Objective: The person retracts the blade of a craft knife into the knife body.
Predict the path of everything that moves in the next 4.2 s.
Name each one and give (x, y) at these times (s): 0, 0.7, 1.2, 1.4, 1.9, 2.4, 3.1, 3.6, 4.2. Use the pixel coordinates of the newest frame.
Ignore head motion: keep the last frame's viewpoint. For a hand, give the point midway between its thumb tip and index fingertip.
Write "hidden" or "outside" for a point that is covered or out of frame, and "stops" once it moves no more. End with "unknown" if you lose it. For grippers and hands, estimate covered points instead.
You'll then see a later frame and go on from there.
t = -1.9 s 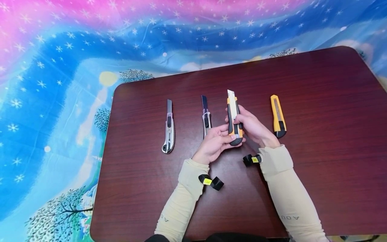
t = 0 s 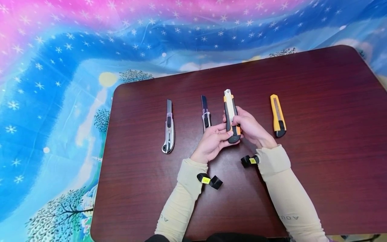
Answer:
orange and black craft knife: (232, 118) (232, 117) (233, 118) (235, 117) (238, 115) (248, 117) (244, 122) (240, 116) (240, 116)
left hand: (237, 129) (237, 128) (237, 128) (236, 128) (228, 125) (212, 131) (213, 135) stops
right hand: (232, 118) (232, 118) (235, 114) (237, 114) (242, 112) (251, 114) (249, 119) (249, 114) (230, 119)

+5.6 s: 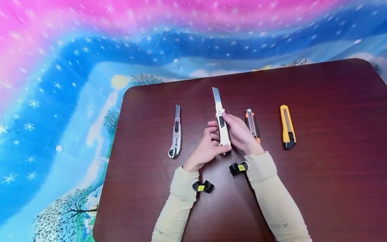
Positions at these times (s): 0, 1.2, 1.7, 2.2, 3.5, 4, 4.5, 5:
left hand: (227, 137) (228, 147) (227, 147) (229, 150) (227, 149) stops

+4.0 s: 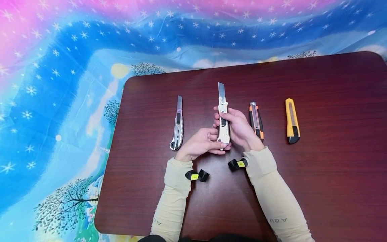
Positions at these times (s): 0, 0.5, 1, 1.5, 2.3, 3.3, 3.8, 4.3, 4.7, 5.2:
silver craft knife with black grip: (224, 122) (224, 121) (223, 121) (224, 121) (223, 120) (219, 117) stops
left hand: (230, 143) (229, 142) (229, 141) (228, 140) (228, 140) (224, 134) stops

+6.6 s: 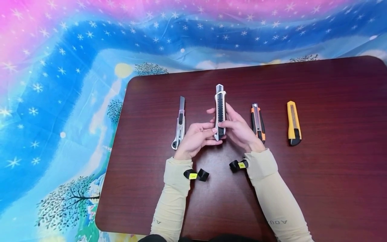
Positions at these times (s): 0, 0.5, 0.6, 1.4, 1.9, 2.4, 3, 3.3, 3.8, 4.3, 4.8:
silver craft knife with black grip: (220, 114) (217, 113) (217, 113) (218, 117) (215, 117) (216, 120) (218, 122) stops
left hand: (222, 128) (221, 127) (222, 127) (219, 129) (215, 124) (214, 126) (216, 128) (216, 128) (216, 128) (215, 128) (187, 119)
right hand: (218, 112) (218, 111) (218, 111) (219, 116) (219, 118) (221, 121) (219, 125) (220, 127) (220, 129) (218, 130) (215, 118)

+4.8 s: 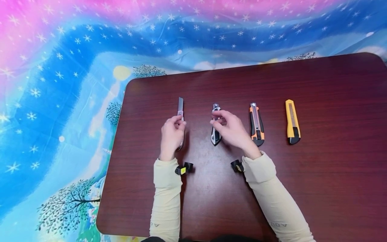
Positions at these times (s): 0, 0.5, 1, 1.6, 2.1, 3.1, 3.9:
silver craft knife with rounded end: (180, 118) (180, 128) (182, 128) (192, 122) (222, 127) (235, 127) (234, 128)
left hand: (185, 120) (180, 128) (184, 130) (199, 124) (224, 128) (238, 150) (235, 148)
right hand: (213, 118) (189, 135) (190, 136) (204, 121) (217, 112) (227, 111) (226, 111)

